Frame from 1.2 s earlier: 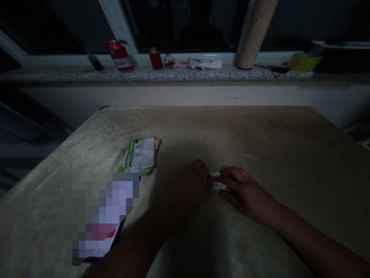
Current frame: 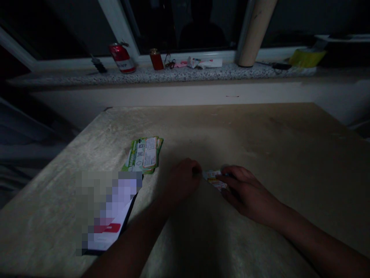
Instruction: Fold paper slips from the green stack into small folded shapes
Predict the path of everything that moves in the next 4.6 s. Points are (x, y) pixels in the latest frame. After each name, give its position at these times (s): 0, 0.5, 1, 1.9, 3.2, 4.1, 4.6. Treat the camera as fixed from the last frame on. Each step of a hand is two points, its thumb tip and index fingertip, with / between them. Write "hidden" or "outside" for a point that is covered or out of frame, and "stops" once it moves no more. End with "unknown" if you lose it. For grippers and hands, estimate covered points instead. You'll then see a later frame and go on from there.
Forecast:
left hand: (198, 173)/(200, 174) (213, 181)/(213, 182) (220, 190)/(213, 181) (220, 188)/(214, 178) (209, 178)/(208, 172) (205, 176)/(201, 177) (212, 180)/(210, 178)

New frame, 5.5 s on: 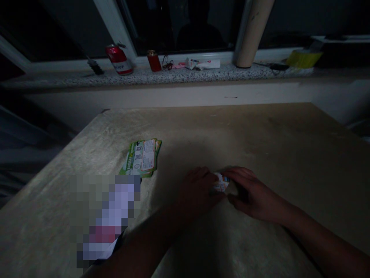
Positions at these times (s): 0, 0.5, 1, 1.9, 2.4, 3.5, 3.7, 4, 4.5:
small folded printed paper slip: (220, 183) (221, 180) (221, 181) (226, 185) (228, 196) (230, 188) (231, 188) (228, 192) (228, 187)
left hand: (224, 197)/(220, 184) (222, 193)/(217, 183) (221, 193)/(216, 182) (218, 181)/(218, 185) (222, 188)/(224, 190) (217, 187)/(218, 185) (216, 183)/(217, 183) (221, 187)/(215, 195) (219, 184)/(215, 182)
right hand: (233, 198)/(219, 177) (223, 185)/(223, 171) (236, 170)/(236, 162) (230, 183)/(228, 186) (226, 185)/(225, 188) (235, 179)/(234, 181) (235, 179)/(234, 181) (230, 185)/(229, 189) (232, 182)/(231, 184)

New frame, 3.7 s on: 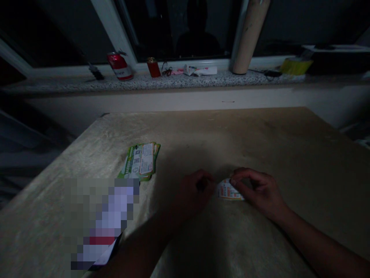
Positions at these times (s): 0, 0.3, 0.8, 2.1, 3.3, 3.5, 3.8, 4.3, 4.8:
small folded printed paper slip: (228, 190) (225, 194) (226, 189) (216, 189) (223, 188) stops
left hand: (214, 186)/(214, 186) (218, 189)/(212, 198) (217, 187)/(213, 185) (208, 177)/(213, 180) (214, 195)/(219, 177) (218, 205)/(218, 179) (220, 201)/(219, 180) (218, 195)/(219, 186) (217, 192)/(215, 193)
right hand: (232, 181)/(231, 183) (227, 187)/(226, 191) (229, 184)/(228, 186) (231, 180)/(227, 181) (227, 198)/(218, 182) (228, 200)/(219, 183) (227, 201)/(219, 183) (228, 196)/(218, 185) (227, 192)/(226, 192)

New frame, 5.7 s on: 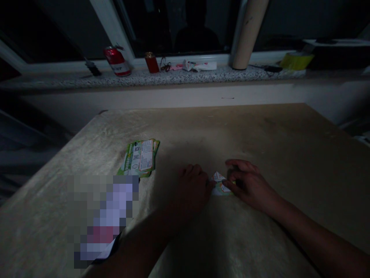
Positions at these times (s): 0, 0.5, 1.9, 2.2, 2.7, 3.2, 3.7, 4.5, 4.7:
small folded printed paper slip: (220, 185) (220, 186) (220, 186) (220, 185) (219, 184) (220, 185) (221, 184) (220, 178) (219, 177)
left hand: (213, 182)/(207, 185) (214, 181)/(208, 184) (215, 183)/(207, 187) (224, 186)/(209, 185) (207, 185)/(200, 187) (202, 185)/(199, 187) (213, 189)/(213, 184) (215, 180)/(209, 171) (213, 179)/(209, 175)
right hand: (227, 182)/(230, 186) (226, 182)/(230, 186) (225, 184)/(235, 187) (227, 184)/(235, 186) (229, 184)/(237, 186) (237, 183)/(241, 181) (229, 184)/(225, 178) (226, 182)/(225, 185) (227, 181)/(225, 179)

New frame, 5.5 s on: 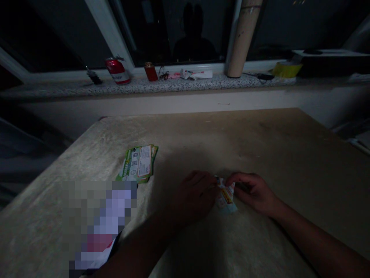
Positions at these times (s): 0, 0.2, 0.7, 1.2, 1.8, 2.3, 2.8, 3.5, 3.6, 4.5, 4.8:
small folded printed paper slip: (225, 195) (223, 195) (221, 193) (218, 188) (216, 186) stops
left hand: (218, 193)/(220, 193) (217, 194)/(216, 197) (215, 197)/(215, 198) (210, 196)/(210, 195) (209, 193)/(208, 192) (208, 188)/(205, 189) (208, 187)/(205, 188) (208, 186)/(205, 190) (210, 187)/(204, 190) (214, 189)/(205, 189) (215, 189)/(205, 188)
right hand: (229, 189)/(226, 191) (230, 186)/(224, 187) (224, 207)/(221, 203) (229, 196)/(225, 196) (226, 195)/(225, 194) (224, 188)/(224, 190) stops

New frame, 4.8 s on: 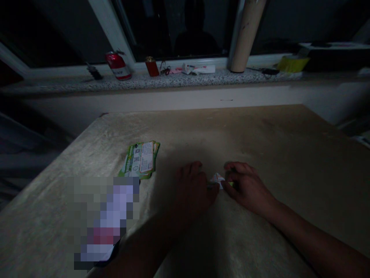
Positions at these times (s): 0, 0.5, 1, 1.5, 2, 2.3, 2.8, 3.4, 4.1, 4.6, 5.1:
left hand: (217, 185)/(207, 184) (218, 186)/(207, 183) (211, 185)/(202, 189) (202, 183)/(198, 183) (212, 186)/(213, 183) (211, 186)/(213, 184) (212, 185)/(213, 185) (217, 185)/(216, 179) (217, 184)/(221, 182) stops
right hand: (224, 182)/(226, 185) (224, 182)/(226, 186) (224, 182)/(226, 185) (224, 182)/(226, 186) (221, 185)/(226, 186) (225, 185)/(227, 186) (238, 184)/(236, 176) (223, 176)/(227, 168) (220, 170)/(223, 163) (227, 179)/(225, 168) (225, 178)/(223, 168)

